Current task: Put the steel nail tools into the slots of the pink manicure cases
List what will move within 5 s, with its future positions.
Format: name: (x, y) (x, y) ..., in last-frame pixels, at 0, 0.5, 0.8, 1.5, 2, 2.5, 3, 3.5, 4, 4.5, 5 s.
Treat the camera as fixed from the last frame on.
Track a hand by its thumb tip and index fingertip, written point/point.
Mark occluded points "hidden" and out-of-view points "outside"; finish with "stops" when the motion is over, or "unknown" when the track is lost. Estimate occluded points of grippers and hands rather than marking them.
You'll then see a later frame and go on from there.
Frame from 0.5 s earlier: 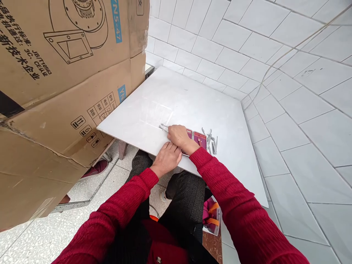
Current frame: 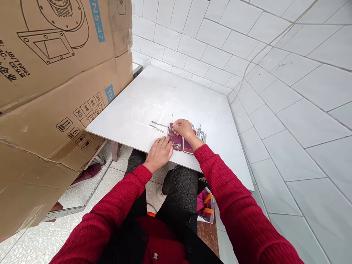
right hand: (174, 129)/(172, 126) (176, 130)/(176, 117) (175, 130)/(175, 119) (178, 131)/(175, 127) (180, 130)/(175, 123) (179, 127)/(176, 118) (177, 126)/(175, 118) (178, 125)/(178, 121) (177, 126)/(175, 124) (178, 128)/(174, 128) (160, 130)/(160, 133)

